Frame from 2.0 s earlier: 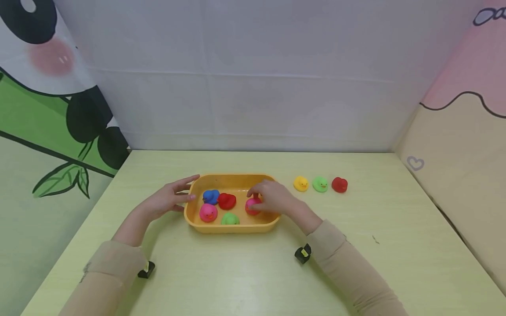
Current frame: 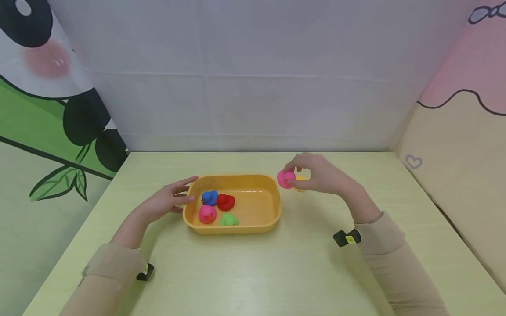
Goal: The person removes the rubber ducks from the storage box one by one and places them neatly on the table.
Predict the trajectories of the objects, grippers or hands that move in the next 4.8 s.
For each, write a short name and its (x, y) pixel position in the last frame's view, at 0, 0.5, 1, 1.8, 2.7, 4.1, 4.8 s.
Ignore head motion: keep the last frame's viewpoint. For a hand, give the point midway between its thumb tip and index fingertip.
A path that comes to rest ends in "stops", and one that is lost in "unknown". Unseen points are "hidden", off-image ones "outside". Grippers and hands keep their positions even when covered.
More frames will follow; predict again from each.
pink rubber duck: (286, 178) (315, 168) (343, 163) (360, 172) (355, 183) stops
right hand: (279, 180) (311, 171) (339, 165) (354, 173) (349, 182) (338, 170) (313, 165)

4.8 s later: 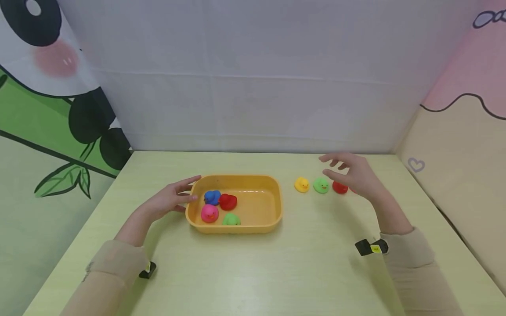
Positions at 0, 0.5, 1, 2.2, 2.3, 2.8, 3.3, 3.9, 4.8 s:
green rubber duck: (232, 220) (232, 220) (232, 220) (232, 220) (232, 220) (232, 221) (234, 217) (249, 205) (288, 195)
right hand: (315, 166) (285, 171) (252, 187) (226, 219) (225, 220) (224, 222) (227, 216) (244, 203) (284, 195)

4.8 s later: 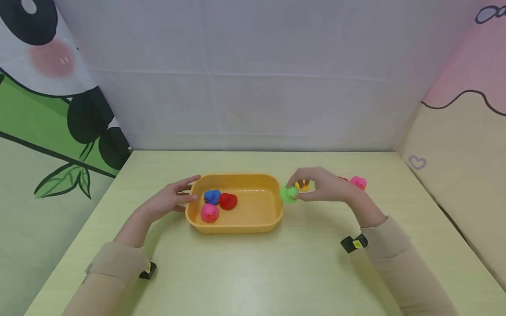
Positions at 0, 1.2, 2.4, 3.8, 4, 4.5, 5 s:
green rubber duck: (289, 194) (306, 206) stops
right hand: (284, 194) (300, 205) (292, 194) (225, 198) (217, 201) (206, 205) (203, 209)

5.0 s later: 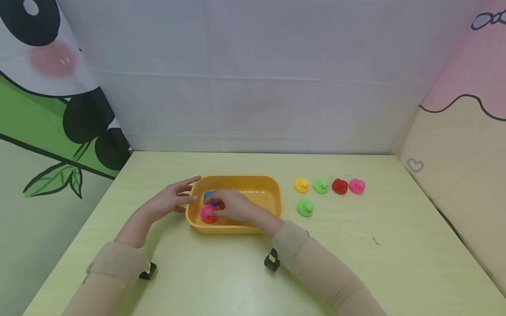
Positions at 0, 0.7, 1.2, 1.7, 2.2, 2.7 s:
pink rubber duck: (209, 214) (209, 214) (215, 212) (227, 205) (245, 194) (271, 184)
right hand: (201, 210) (200, 213) (206, 210) (218, 204) (238, 193) (266, 182)

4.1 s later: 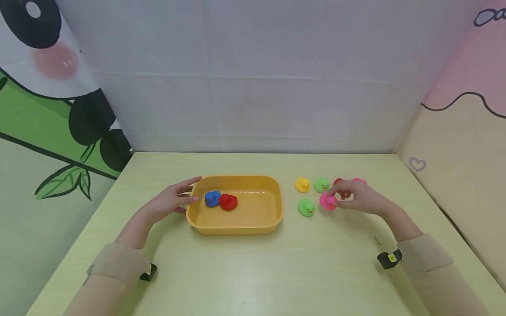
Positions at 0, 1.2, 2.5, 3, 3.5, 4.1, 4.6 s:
right hand: (323, 200) (323, 201) (268, 179) (243, 182) (224, 188) (216, 194) (215, 197)

